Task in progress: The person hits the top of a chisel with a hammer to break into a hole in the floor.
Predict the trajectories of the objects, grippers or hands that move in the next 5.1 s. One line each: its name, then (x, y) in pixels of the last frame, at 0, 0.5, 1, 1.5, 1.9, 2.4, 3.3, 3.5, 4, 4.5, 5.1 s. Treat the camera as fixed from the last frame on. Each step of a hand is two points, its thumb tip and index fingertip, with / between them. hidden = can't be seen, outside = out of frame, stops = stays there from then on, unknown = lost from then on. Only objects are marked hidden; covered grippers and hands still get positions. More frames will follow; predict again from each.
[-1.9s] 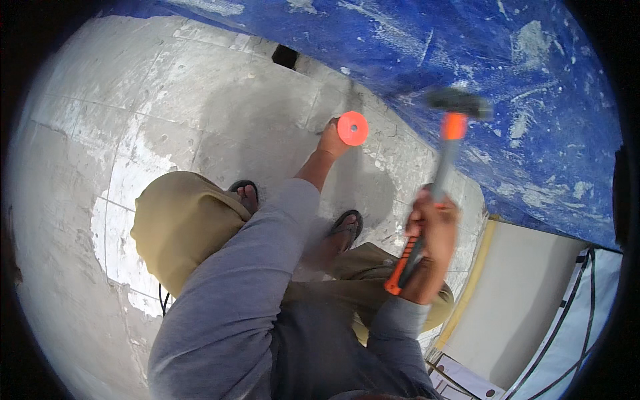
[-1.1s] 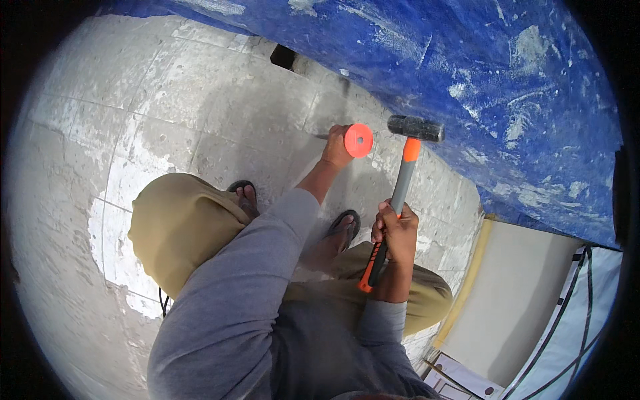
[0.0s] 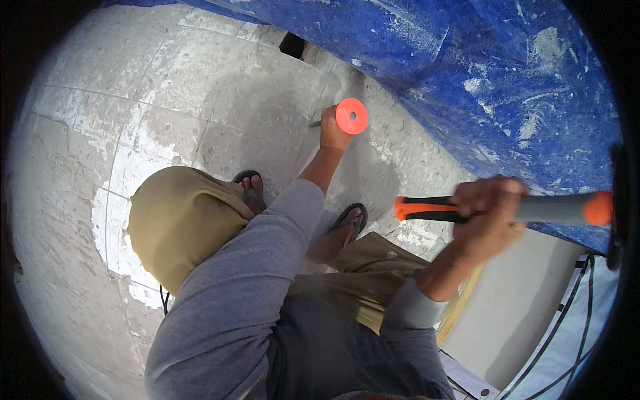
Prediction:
chisel with orange hand guard: (342, 118) (347, 123) (352, 131) (347, 126) (347, 129) (347, 131) (352, 135) (348, 132) (351, 139) (349, 141) (319, 126)
hammer with orange and grey handle: (545, 209) (420, 183) (412, 188) (425, 186) (472, 210) (465, 201) (408, 202) (381, 203) (472, 225) (390, 207) (354, 206)
left hand: (351, 117)/(348, 112) (352, 127)/(348, 117) (363, 135)/(362, 126) (359, 128)/(358, 121) (359, 131)/(356, 125) (356, 133)/(354, 128) (361, 134)/(359, 130) (358, 135)/(356, 132) (358, 142)/(357, 136) (358, 142)/(356, 139) (332, 127)/(330, 122)
right hand: (496, 184)/(486, 187) (401, 197)/(400, 203) (396, 203)/(396, 208) (407, 201)/(405, 206) (430, 199)/(425, 202) (438, 199)/(432, 205) (388, 202)/(385, 207) (370, 208)/(368, 212) (452, 216)/(446, 220) (379, 211)/(378, 217) (344, 211)/(345, 218)

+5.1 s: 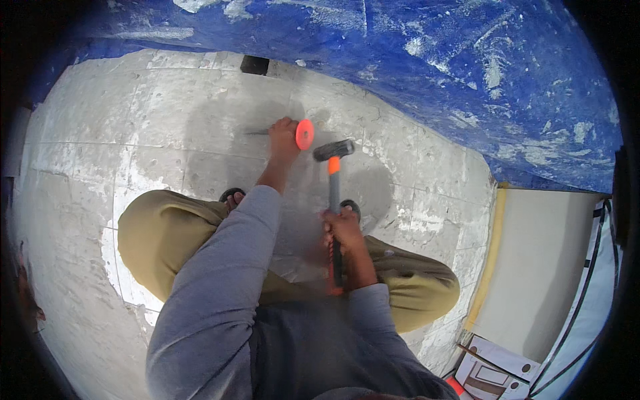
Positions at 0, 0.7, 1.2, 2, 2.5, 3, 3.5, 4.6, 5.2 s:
chisel with orange hand guard: (291, 133) (322, 121) (280, 109) (312, 142) (308, 141) (310, 143) (307, 138) (253, 85) (307, 99)
hammer with orange and grey handle: (334, 203) (341, 206) (330, 196) (358, 187) (390, 191) (375, 194) (365, 190) (324, 209) (325, 211)
left hand: (303, 132)/(300, 127) (331, 121)/(328, 113) (295, 115)/(291, 105) (324, 150)/(323, 137) (320, 144)/(319, 136) (319, 147)/(318, 141) (319, 142)/(317, 135) (273, 84)/(265, 77) (322, 106)/(318, 98)
right hand: (325, 209)/(328, 216) (329, 208)/(330, 212) (318, 197)/(321, 203) (344, 197)/(346, 202) (357, 192)/(357, 194) (345, 201)/(346, 206) (336, 203)/(337, 207) (314, 210)/(316, 214) (315, 218)/(317, 221)

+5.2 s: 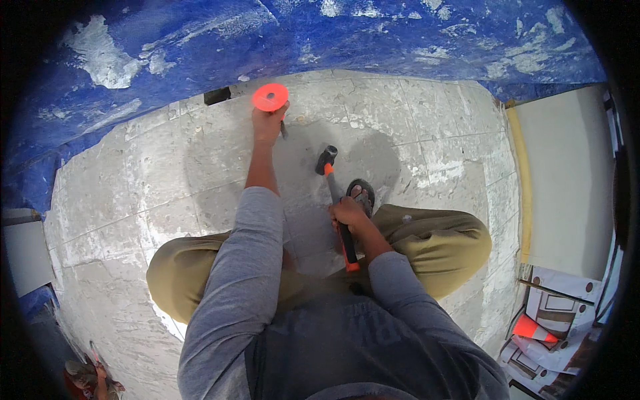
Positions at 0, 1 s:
chisel with orange hand guard: (272, 104) (318, 119)
left hand: (288, 104)/(282, 98) (329, 118)/(326, 112)

